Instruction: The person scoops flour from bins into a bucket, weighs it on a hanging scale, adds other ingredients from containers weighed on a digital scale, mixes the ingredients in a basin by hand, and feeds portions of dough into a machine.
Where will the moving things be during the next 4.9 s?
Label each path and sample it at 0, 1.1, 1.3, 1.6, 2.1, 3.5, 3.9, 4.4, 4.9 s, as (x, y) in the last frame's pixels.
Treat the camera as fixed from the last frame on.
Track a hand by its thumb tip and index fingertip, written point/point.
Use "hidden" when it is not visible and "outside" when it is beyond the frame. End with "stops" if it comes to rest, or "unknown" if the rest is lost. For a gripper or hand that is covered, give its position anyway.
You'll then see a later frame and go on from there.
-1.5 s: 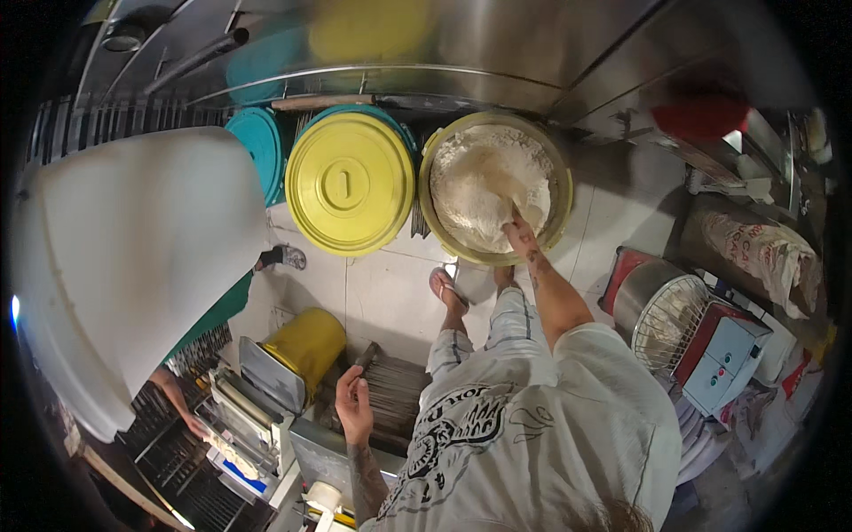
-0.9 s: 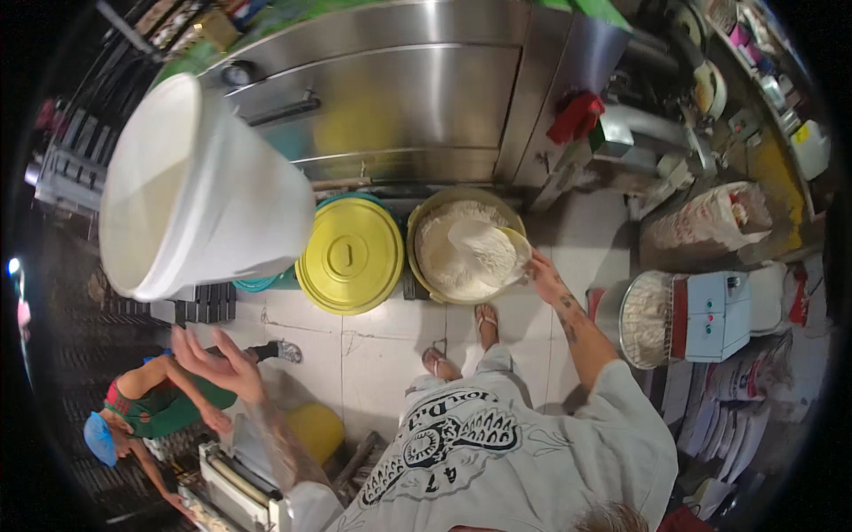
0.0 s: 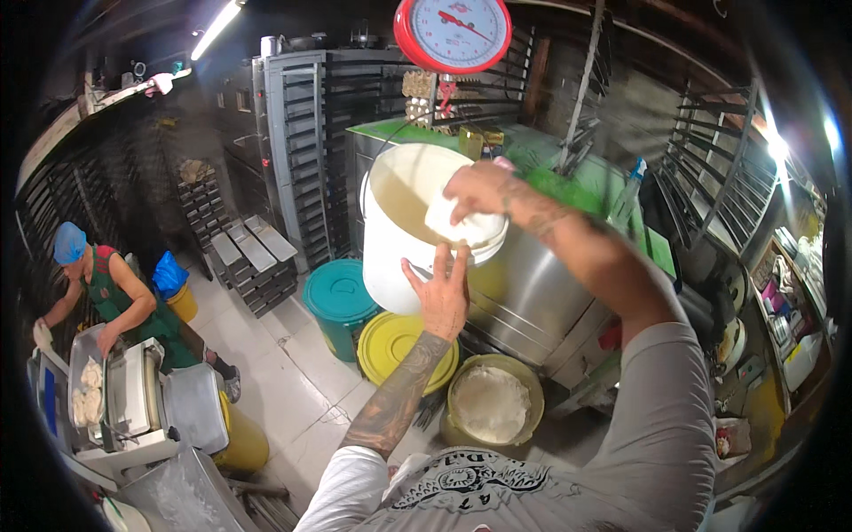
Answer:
white plastic jug flour scoop: (459, 215) (552, 196) (548, 321) (494, 412) (514, 403) (528, 399) (583, 331) (497, 191) (433, 191)
left hand: (462, 274)/(464, 247) (458, 296)/(455, 273) (416, 369)/(420, 354) (410, 416)/(409, 407) (378, 489)/(367, 488) (374, 273)/(370, 247) (427, 246)/(420, 214) (477, 275)/(477, 249) (464, 267)/(466, 243)
right hand: (461, 216)/(460, 195) (597, 195)/(586, 193) (591, 323)/(579, 319) (511, 408)/(507, 415) (494, 405)/(502, 397) (547, 419)/(545, 411) (630, 341)/(619, 342) (522, 179)/(517, 175) (437, 192)/(447, 176)

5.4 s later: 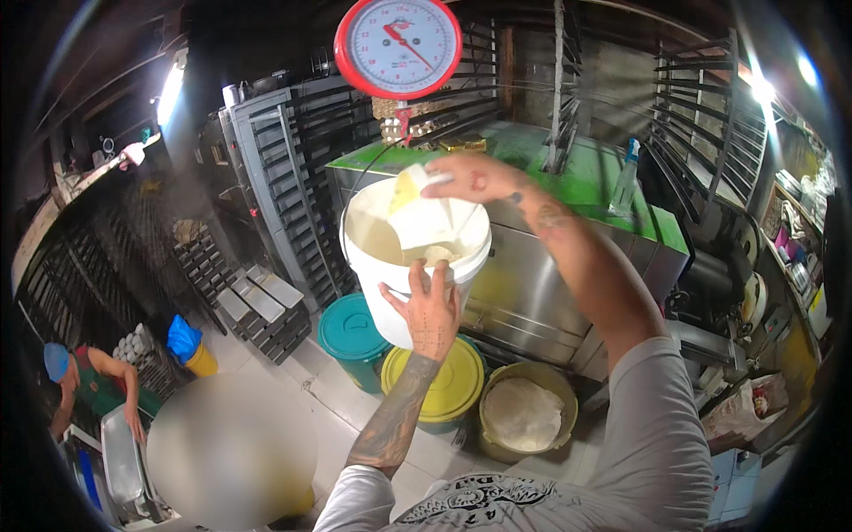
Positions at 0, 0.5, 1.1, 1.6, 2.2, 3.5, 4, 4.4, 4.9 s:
white plastic jug flour scoop: (429, 213) (570, 320) (536, 440) (510, 432) (515, 427) (505, 217) (436, 236) (520, 203) (535, 393)
left hand: (454, 292)/(443, 264) (419, 295)/(398, 262) (440, 474)/(436, 465) (401, 507)/(390, 505) (410, 495)/(402, 489) (445, 312)/(431, 285) (444, 305)/(433, 279) (437, 298)/(421, 268) (430, 337)/(408, 309)
right hand: (433, 200)/(441, 182) (607, 312)/(591, 310) (520, 439)/(524, 432) (507, 422)/(512, 421) (525, 436)/(530, 432) (538, 184)/(536, 194) (433, 234)/(415, 210) (560, 175)/(553, 187) (565, 387)/(562, 385)

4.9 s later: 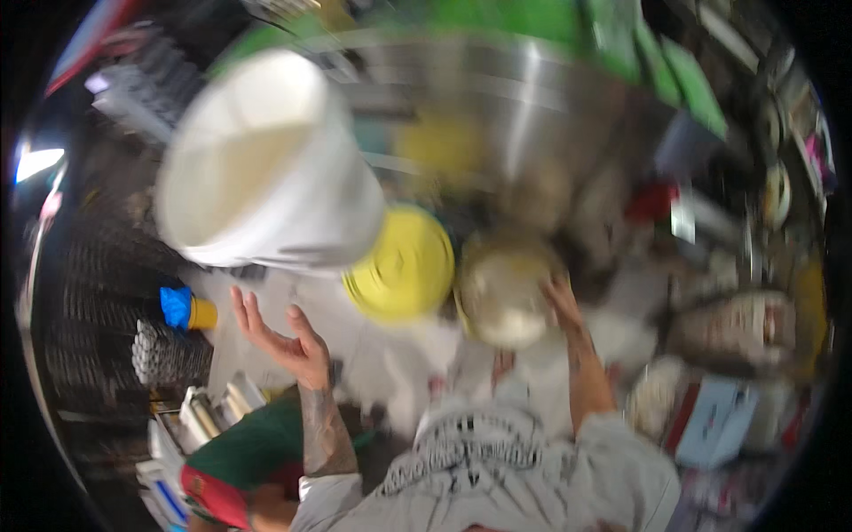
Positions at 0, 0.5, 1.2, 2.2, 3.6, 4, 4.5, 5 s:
white plastic jug flour scoop: (513, 286) (528, 309) (488, 308) (615, 195) (305, 39) (322, 36) (330, 31) (331, 26)
left hand: (321, 298)/(276, 275) (436, 401)/(433, 386) (423, 397)/(417, 380) (273, 249)/(222, 207) (279, 271)/(221, 236) (293, 265)/(237, 226) (294, 266)/(232, 227) (281, 270)/(211, 239)
right hand: (549, 281)/(547, 273) (511, 287)/(523, 282) (507, 314)/(515, 298) (686, 248)/(668, 239) outside outside outside outside

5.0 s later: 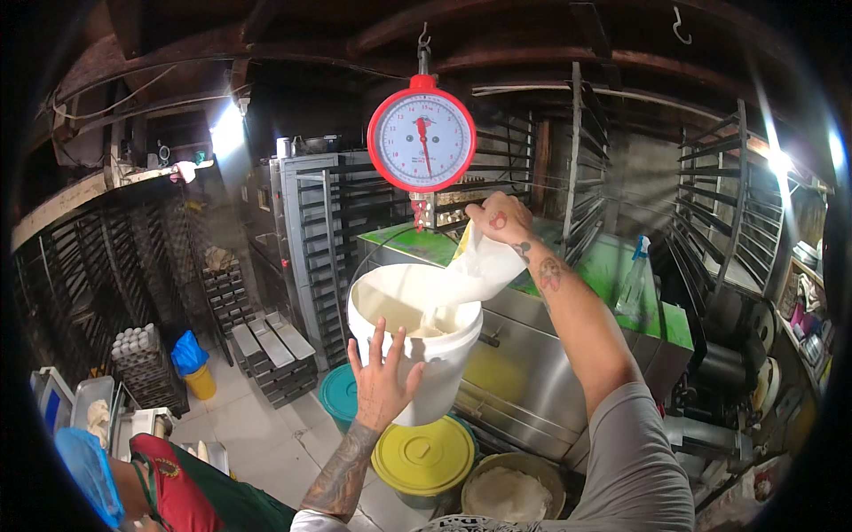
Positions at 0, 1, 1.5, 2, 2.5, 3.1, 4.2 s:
white plastic jug flour scoop: (479, 266) (505, 295) (520, 494) (511, 521) (511, 521) hidden hidden
yellow bin lid: (422, 451) (422, 451) (422, 451) (424, 450) (467, 481) (518, 498) hidden
left hand: (422, 369)/(400, 331) (410, 449)/(401, 428) (404, 523)/(402, 521) (393, 493)/(389, 498) (459, 531)/outside (467, 528)/(471, 525) unknown
right hand: (471, 211)/(486, 220) (563, 278)/(556, 284) (570, 465)/(567, 463) (486, 504)/(487, 502) outside outside unknown

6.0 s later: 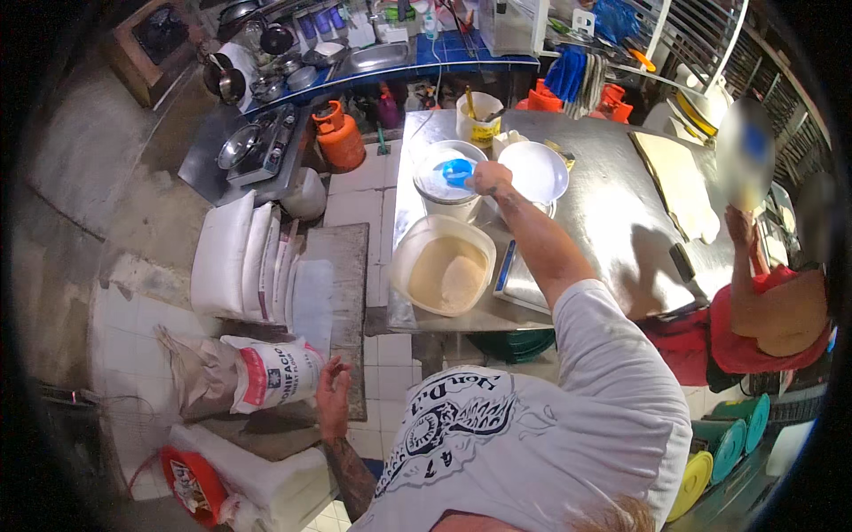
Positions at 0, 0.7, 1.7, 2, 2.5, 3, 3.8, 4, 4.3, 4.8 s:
small blue scoop: (457, 173) (459, 160) (550, 161) (553, 166) (443, 182) (453, 177) stops
white weighing bowl: (532, 172) (532, 172) (532, 172) (532, 172) (532, 172) (532, 172) (539, 152) (522, 164) (474, 216) (534, 165)
left hand: (344, 373)/(339, 359) (350, 386)/(345, 375) (348, 361)/(346, 345) (351, 363)/(351, 348) (355, 339)/(352, 320) (392, 329)/(388, 307) (371, 377)/(366, 365) (366, 361)/(365, 351) (373, 343)/(375, 331) (358, 352)/(358, 340)
right hand: (466, 179)/(479, 177) (475, 158)/(475, 171) (550, 173)/(554, 178) (562, 170)/(561, 176) (455, 179)/(449, 188) (522, 213)/(515, 217) (549, 191)/(548, 197) (545, 203)/(540, 203) (506, 248)/(513, 229) (559, 180)/(564, 185)

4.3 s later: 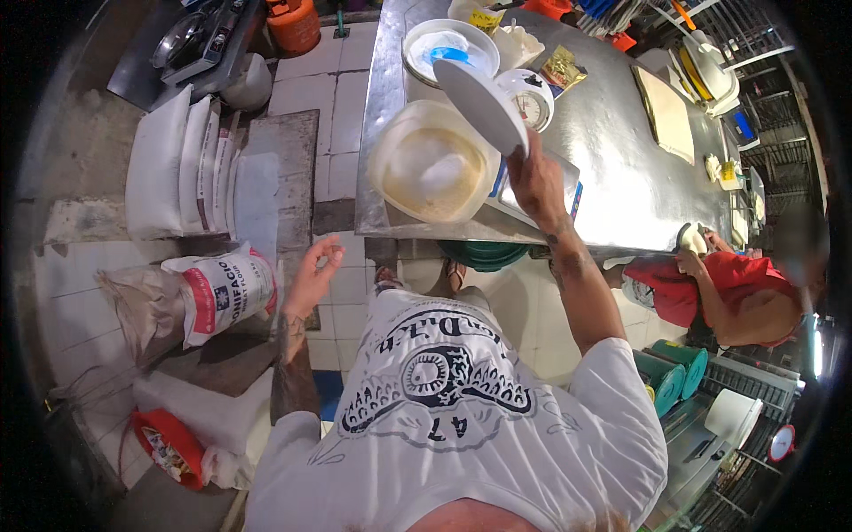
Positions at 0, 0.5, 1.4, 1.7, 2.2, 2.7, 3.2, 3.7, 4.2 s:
white weighing bowl: (481, 106) (545, 65) (540, 63) (540, 67) (534, 77) (534, 77) (534, 77) (534, 77) hidden
steel digital scale: (535, 189) (535, 189) (535, 189) (535, 189) (535, 188) (571, 181) (571, 181) hidden hidden
gold foil packet: (562, 69) (562, 69) (562, 69) (562, 69) (562, 69) (573, 75) (568, 69) (598, 140) (564, 159)
left hand: (339, 256)/(339, 239) (321, 268)/(318, 252) (325, 259)/(320, 244) (327, 257)/(322, 242) (376, 181)/(372, 163) (583, 61)/(588, 51) (582, 50)/(579, 54) (648, 74)/(654, 76) (584, 77)/(606, 60)
right hand: (513, 150)/(523, 130) (568, 87)/(575, 94) (557, 81)/(566, 86) (553, 90)/(558, 97) (485, 206)/(489, 197) (524, 249)/(522, 234) (568, 258)/(565, 243) (609, 148)/(562, 123) (621, 158)/(581, 119)

